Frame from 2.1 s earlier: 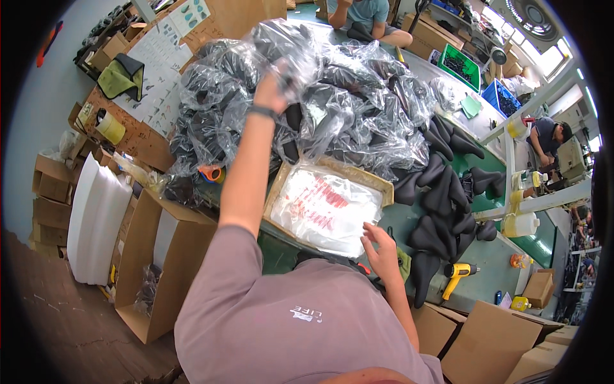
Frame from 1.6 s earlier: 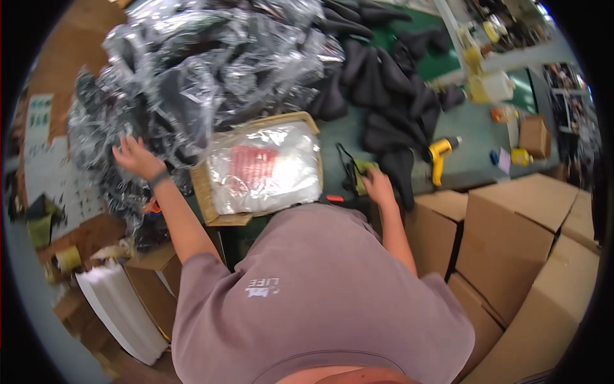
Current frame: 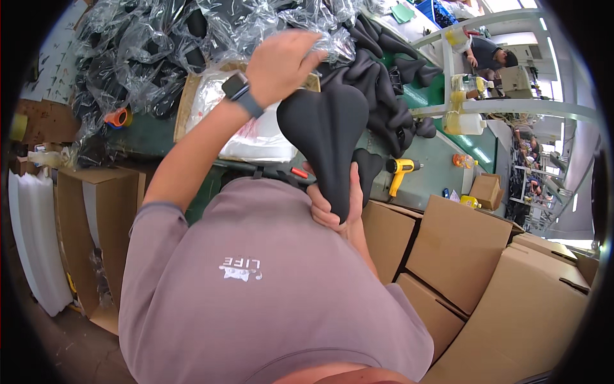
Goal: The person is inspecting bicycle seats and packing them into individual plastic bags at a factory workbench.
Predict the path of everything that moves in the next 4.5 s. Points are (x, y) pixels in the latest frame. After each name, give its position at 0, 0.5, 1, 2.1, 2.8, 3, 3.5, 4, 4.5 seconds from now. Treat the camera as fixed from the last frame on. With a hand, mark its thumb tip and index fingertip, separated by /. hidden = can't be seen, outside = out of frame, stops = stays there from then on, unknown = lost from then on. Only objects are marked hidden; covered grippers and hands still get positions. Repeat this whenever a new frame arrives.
black bicycle seat: (326, 137) (321, 147) (315, 144) (372, 168) (273, 131) (271, 142) (289, 104) (248, 42) outside
clear plastic bag: hidden hidden hidden (244, 114) (241, 111) (244, 116) (282, 107) (248, 44) outside
left hand: (326, 71)/(323, 57) (310, 112)/(308, 99) (307, 105)/(300, 93) (278, 137)/(271, 136) (244, 112)/(247, 116) (268, 117)/(269, 117) (242, 140)/(256, 135) (246, 84)/(255, 74) outside
right hand: (358, 163)/(306, 163) (352, 171)/(299, 170) (350, 166)/(295, 171) (349, 193)/(353, 180) (281, 155)/(294, 124) (281, 163)/(284, 129) (298, 128)/(287, 124) (330, 171)/(337, 156) (326, 185)/(334, 173)

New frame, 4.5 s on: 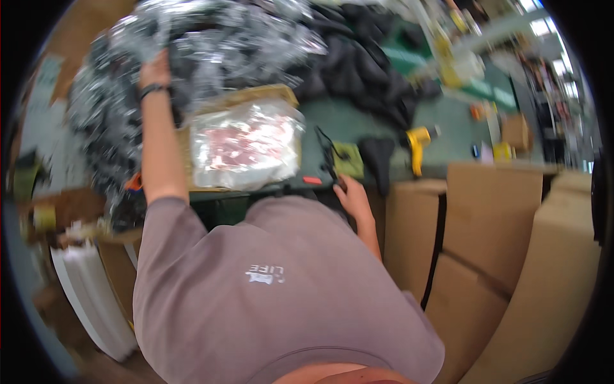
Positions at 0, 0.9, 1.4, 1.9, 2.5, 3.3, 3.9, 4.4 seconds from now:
black bicycle seat: (378, 158) (385, 138) (321, 109) (320, 140) (339, 155) (318, 164) (302, 136) (273, 140)
clear plastic bag: hidden (243, 141) (243, 141) (243, 141) (243, 141) (241, 144) (244, 168) (233, 113)
left hand: (155, 55)/(163, 52) (273, 132)/(252, 121) (370, 202)/(380, 172) (288, 133)/(283, 90) (273, 156)/(268, 156) (268, 164)/(267, 166) (205, 155)/(211, 150) (222, 159)/(228, 163)
right hand: (339, 188)/(344, 174) (402, 162)/(374, 153) (369, 158)/(337, 169) (368, 168)/(319, 196) (341, 194)/(329, 188) (322, 176)/(320, 180) (301, 168)/(298, 163) (305, 166)/(306, 121)

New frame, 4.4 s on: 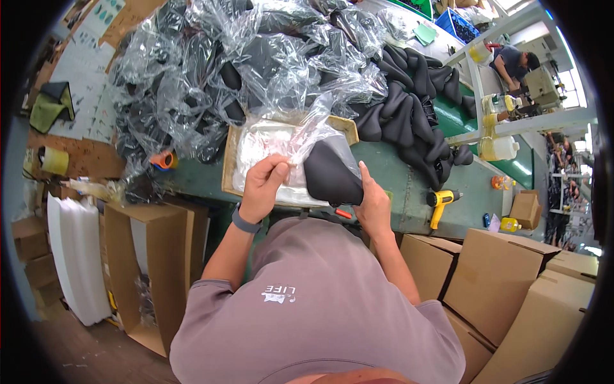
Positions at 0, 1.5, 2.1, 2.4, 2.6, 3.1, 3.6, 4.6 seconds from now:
black bicycle seat: (396, 122) (394, 125) (390, 196) (402, 174) (381, 151) (380, 188) (359, 199) (398, 210)
left hand: (296, 180)/(299, 185) (335, 102)/(335, 79) (331, 184)/(339, 172) (368, 202)/(377, 188) (397, 242)/(411, 227) (360, 164)/(357, 128) (339, 171)/(361, 150) (305, 183)/(299, 185)
right hand: (352, 201)/(367, 162) (400, 99)/(415, 103) (384, 223)/(401, 215) (399, 187)/(392, 193) (404, 188)/(378, 185) (401, 217)/(364, 229) (393, 226)/(355, 244) (376, 239)/(376, 235)

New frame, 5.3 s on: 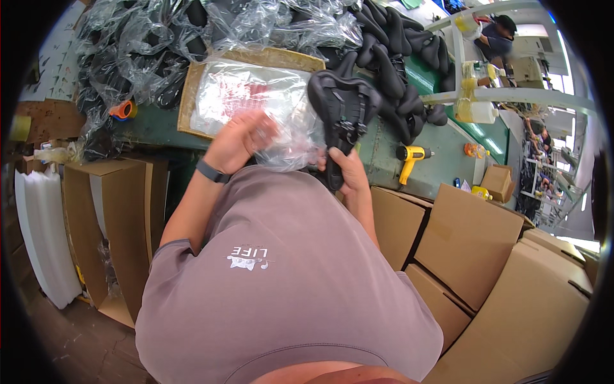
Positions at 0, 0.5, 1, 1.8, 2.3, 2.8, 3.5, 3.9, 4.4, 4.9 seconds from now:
black bicycle seat: (342, 115) (336, 104) outside hidden hidden hidden hidden hidden hidden hidden
clear plastic bag: (283, 130) (338, 107) outside hidden hidden hidden hidden hidden hidden hidden
black bicycle seat: (374, 48) (374, 48) (374, 48) (375, 47) (424, 74) (362, 116) (336, 133) (378, 143) (294, 103) (297, 99)
clear plastic bag: hidden hidden hidden (250, 104) (250, 104) (250, 104) (250, 104) (250, 104) (242, 104) (243, 120)
left hand: (257, 116)/(269, 118) (322, 164)/(322, 170) outside (310, 88)/(314, 76) (325, 92)/(332, 83) (387, 129)/(405, 106) (326, 79)/(330, 82) (289, 117)/(282, 115) (276, 124)/(281, 125) (214, 114)/(224, 109)
right hand: (330, 149)/(328, 141) (326, 137)/(348, 111) (343, 96)/(350, 78) (364, 58)/(366, 66) (422, 118)/(390, 94) (382, 140)/(341, 145) (368, 159)/(321, 170) (342, 178)/(355, 165) (298, 123)/(297, 120) (314, 135)/(290, 122)

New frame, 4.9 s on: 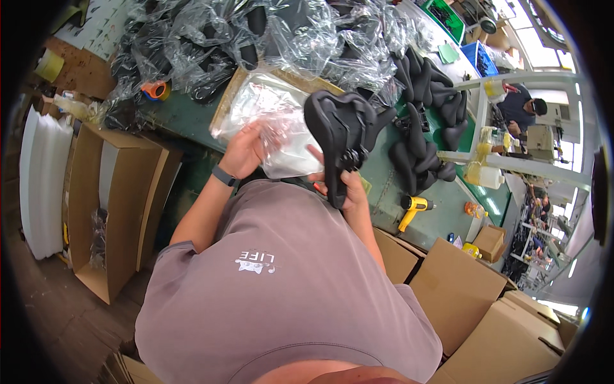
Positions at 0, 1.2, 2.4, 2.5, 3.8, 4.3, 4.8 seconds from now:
black bicycle seat: (341, 137) outside hidden hidden hidden hidden hidden
clear plastic bag: (280, 139) outside hidden hidden hidden hidden hidden
black bicycle seat: (382, 119) (382, 119) (359, 132) (358, 128) (352, 165) (351, 165) (356, 163)
black metal seat spring rail: (345, 171) (345, 171) (345, 171) (344, 174) (339, 182) (348, 170) (350, 189)
left hand: (253, 124)/(264, 123) outside (361, 165)/(357, 165) (358, 164)/(355, 162) (344, 169)/(352, 185) (347, 171)/(354, 189) (347, 171)/(355, 190)
right hand: (343, 171)/(322, 152) (385, 110)/(394, 107) (357, 181)/(353, 177) (355, 180)/(356, 178) (362, 166)/(367, 175) (361, 149)/(370, 160) (365, 160)/(374, 174)

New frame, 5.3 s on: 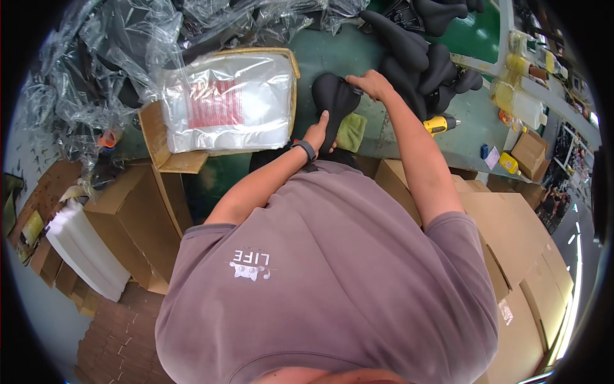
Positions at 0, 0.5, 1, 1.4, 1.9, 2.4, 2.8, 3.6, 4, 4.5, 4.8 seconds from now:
black bicycle seat: (334, 103) (331, 107) (314, 142) (308, 136) (351, 133) (349, 114) (348, 121) (278, 107) (274, 98) (175, 38) hidden
clear plastic bag: (226, 103) (226, 103) (226, 103) (226, 103) (226, 103) (226, 103) (226, 103) (213, 107) (223, 134) (147, 81) hidden
black metal seat spring rail: (356, 89) (370, 77) (377, 86) stops
left hand: (325, 110)/(334, 130) (319, 139)/(294, 112) (303, 179)/(278, 155) (277, 173)/(314, 183) (277, 113)/(268, 111) (274, 107)/(267, 105) (283, 107)/(274, 102) (247, 98)/(252, 104) (222, 178)/(229, 173) (186, 107)/(184, 75) unknown
right hand: (348, 76)/(366, 87) (379, 94)/(381, 80) (365, 100)/(362, 86) (334, 170)/(311, 143) (340, 163)/(331, 150) (338, 139)/(354, 132) (345, 151)/(369, 136) (286, 139)/(305, 110) (274, 134)/(303, 100) (253, 176)/(244, 152) (322, 152)/(328, 134)

